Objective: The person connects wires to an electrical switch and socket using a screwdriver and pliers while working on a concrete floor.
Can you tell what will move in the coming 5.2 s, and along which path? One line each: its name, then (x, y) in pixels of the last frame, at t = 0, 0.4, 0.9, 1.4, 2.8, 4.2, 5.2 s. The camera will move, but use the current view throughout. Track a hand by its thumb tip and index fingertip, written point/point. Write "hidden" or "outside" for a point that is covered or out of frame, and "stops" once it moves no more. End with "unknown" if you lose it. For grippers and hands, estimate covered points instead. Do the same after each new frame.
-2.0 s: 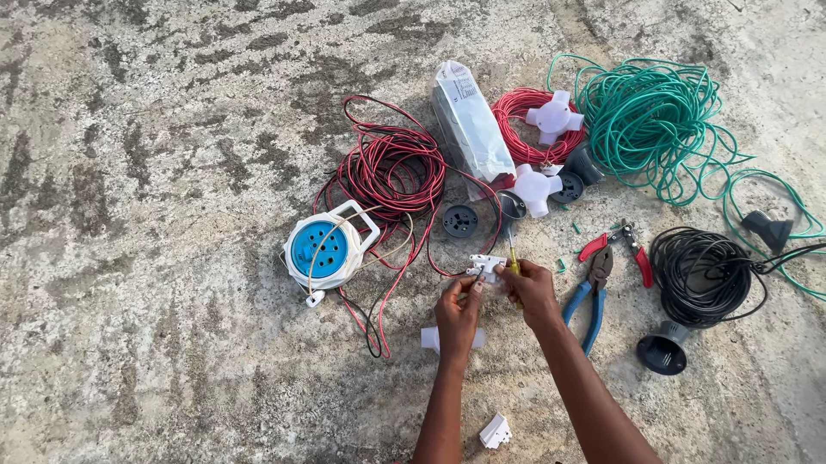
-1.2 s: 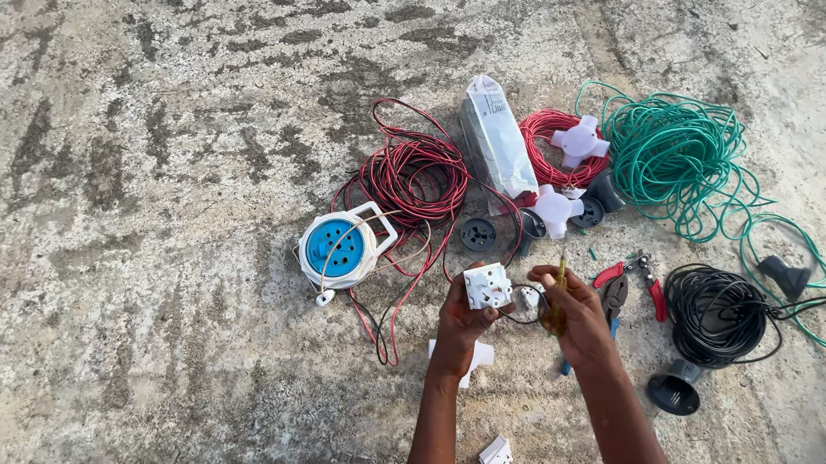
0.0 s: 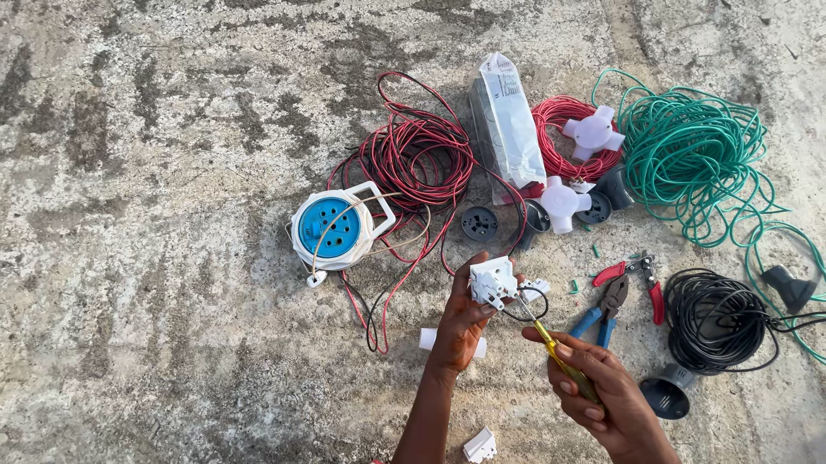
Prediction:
white square socket with black wire: (492, 281) (492, 281) (498, 289) (493, 292) (492, 287) (500, 286) (506, 298)
yellow-handled screwdriver: (551, 344) (551, 345) (546, 345) (551, 349) (637, 305) (550, 316) (544, 310)
left hand: (493, 310)/(485, 252) (489, 295)/(490, 259) (481, 280)/(500, 265) (479, 279)/(497, 270) (485, 286)/(477, 277) (505, 304)/(493, 267) (496, 299)/(498, 286)
right hand: (565, 344)/(530, 333) (565, 346)/(533, 332) (545, 359)/(537, 330) (560, 362)/(534, 323) (614, 309)/(631, 300) (521, 322)/(527, 299) (516, 315)/(529, 291)

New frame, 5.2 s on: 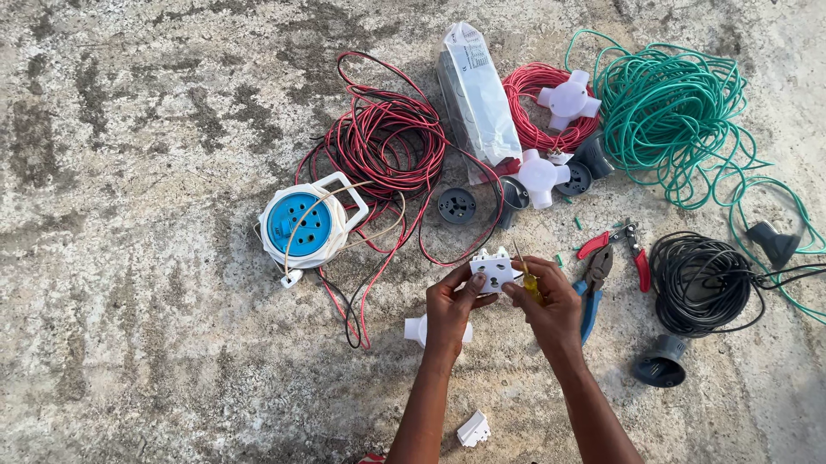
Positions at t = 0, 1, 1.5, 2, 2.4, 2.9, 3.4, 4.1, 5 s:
yellow-handled screwdriver: (530, 284) (533, 278) (466, 210) (505, 216) (536, 236) (582, 260) (532, 280) (529, 298) (542, 300)
small white switch module: (513, 265) (513, 265) (513, 265) (513, 265) (513, 265) (513, 265) (518, 269) (515, 273) (504, 286)
dark grey round ceiling rose: (456, 205) (456, 205) (450, 203) (464, 204) (495, 224) (546, 244) stops
left hand: (482, 275)/(484, 261) (484, 283)/(483, 257) (474, 283)/(469, 264) (476, 284)/(457, 257) (472, 283)/(456, 257) (475, 288)/(456, 261) (472, 284)/(459, 257) (500, 291)/(490, 249) (496, 298)/(489, 264)
right hand: (503, 291)/(514, 264) (518, 280)/(516, 270) (459, 217)/(467, 202) (484, 219)/(485, 212) (525, 235)/(522, 231) (568, 258)/(570, 249) (504, 288)/(529, 258) (545, 274)/(521, 280) (517, 310)/(521, 281)

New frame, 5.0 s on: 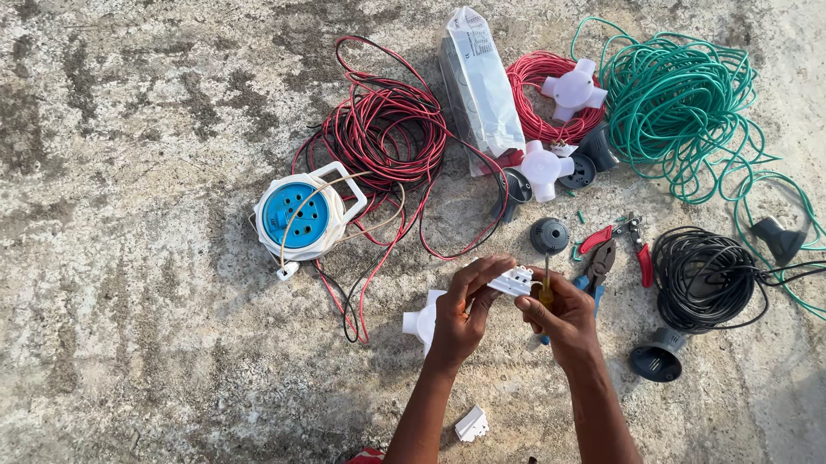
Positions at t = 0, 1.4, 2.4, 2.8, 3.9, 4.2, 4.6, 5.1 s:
yellow-handled screwdriver: (545, 293) hidden (551, 311) (547, 321) (537, 319) (522, 319) (536, 324) (518, 315)
small white switch module: (511, 282) (503, 294) (488, 278) (477, 275) (478, 280) stops
left hand: (499, 291)/(493, 257) (498, 311)/(493, 292) (480, 289)/(491, 263) (468, 283)/(474, 247) (471, 275)/(494, 258) stops
right hand: (519, 303)/(524, 273) (520, 301)/(527, 297) (536, 315)/(525, 284) (543, 335)/(532, 300) (538, 332)/(530, 312) (525, 333)/(514, 307) (557, 333)/(522, 306) (530, 340)/(518, 308)

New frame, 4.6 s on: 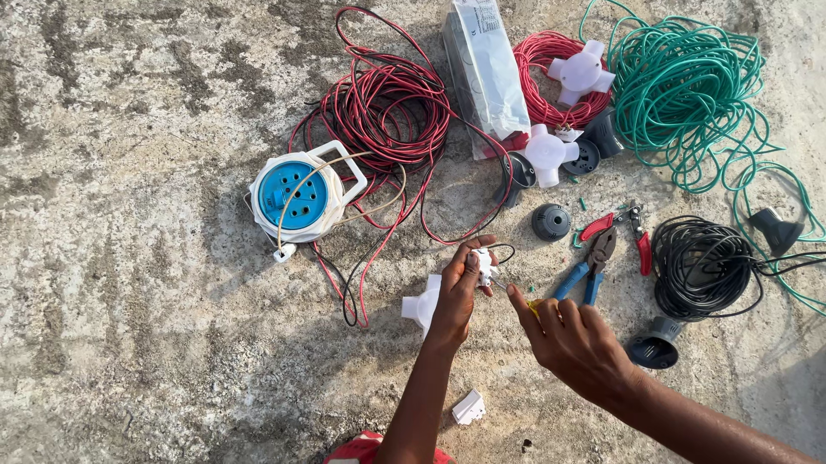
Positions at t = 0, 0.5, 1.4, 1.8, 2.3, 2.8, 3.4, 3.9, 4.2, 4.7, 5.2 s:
yellow-handled screwdriver: (532, 307) (515, 298) (530, 303) (512, 300) (558, 304) (539, 308) (539, 306) (524, 299) (516, 298) (541, 304) (530, 292)
right hand: (552, 315)/(518, 289) (526, 322)/(514, 290) (549, 324)/(527, 287) (546, 322)/(520, 301) (561, 322)/(556, 293) (551, 312)/(535, 307) (558, 306)/(536, 304) (536, 311)/(532, 295) (530, 329)/(518, 297) (557, 323)/(527, 294) (493, 299)/(515, 275)

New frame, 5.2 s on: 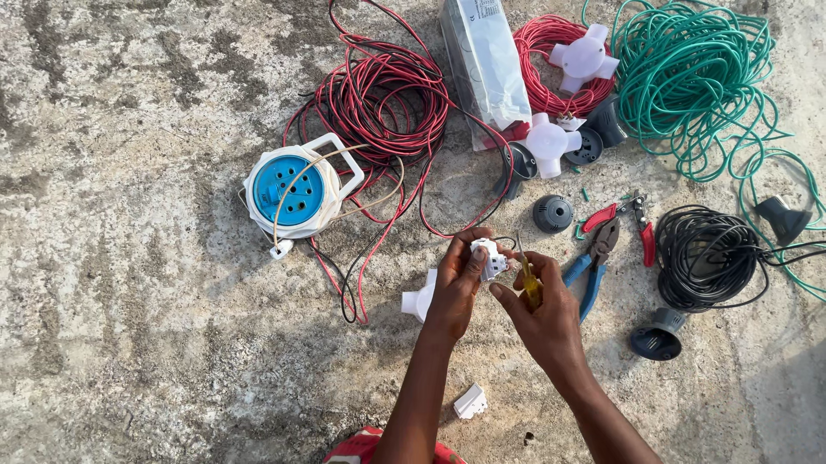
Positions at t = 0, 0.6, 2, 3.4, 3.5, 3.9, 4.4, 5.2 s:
yellow-handled screwdriver: (530, 285) (520, 282) (601, 104) (556, 262) (554, 263) (549, 280) (528, 313) (531, 315)
small white switch module: (489, 259) (496, 261) (536, 207) stops
white switch with red wire: (570, 122) (570, 122) (571, 107) (503, 251) (503, 253) (481, 238) stops
left hand: (480, 249)/(489, 237) (484, 252)/(493, 238) (471, 239)/(470, 220) (506, 264)/(492, 219) (521, 279)/(504, 228) (480, 253)/(479, 217) (473, 249)/(482, 222) (471, 250)/(486, 230)
right hand: (493, 292)/(515, 268) (515, 274)/(501, 258) (584, 112)/(597, 97) (530, 262)/(532, 244) (527, 258)/(531, 241) (526, 287)/(523, 261) (544, 313)/(512, 297) (547, 313)/(517, 297)

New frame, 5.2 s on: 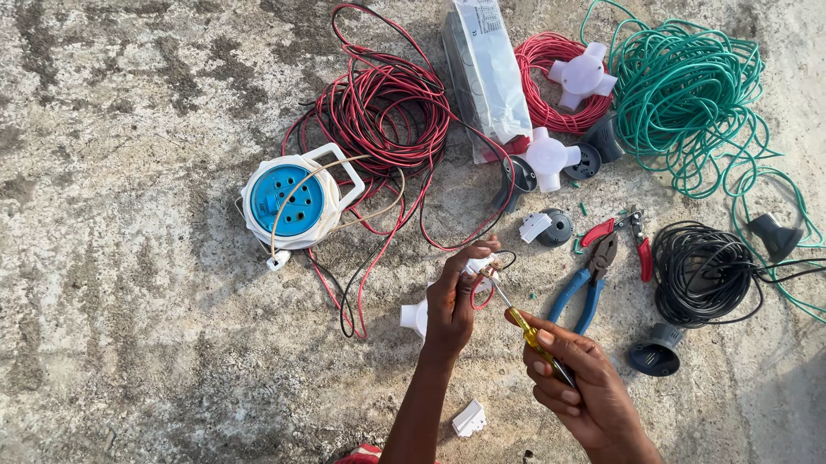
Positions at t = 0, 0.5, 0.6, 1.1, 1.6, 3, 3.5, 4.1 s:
yellow-handled screwdriver: (530, 335) (534, 330) (544, 326) (542, 329) (543, 329) (529, 303) (546, 314) (556, 335)
white switch with red wire: (481, 264) (491, 263) (491, 260) (493, 262) (494, 263) (489, 259) (492, 253) (507, 278)
left hand: (471, 268)/(486, 249) (485, 271)/(502, 249) (479, 264)/(498, 247) (483, 264)/(500, 247) (485, 265)/(502, 247) (480, 271)/(493, 240) (484, 259)/(496, 241) (495, 282)/(516, 259)
right hand: (547, 333)/(516, 316) (527, 341)/(525, 304) (539, 345)/(539, 309) (535, 345)/(535, 308) (536, 344)/(535, 308) (530, 321)/(528, 302) (557, 313)/(534, 294) (577, 343)/(548, 342)

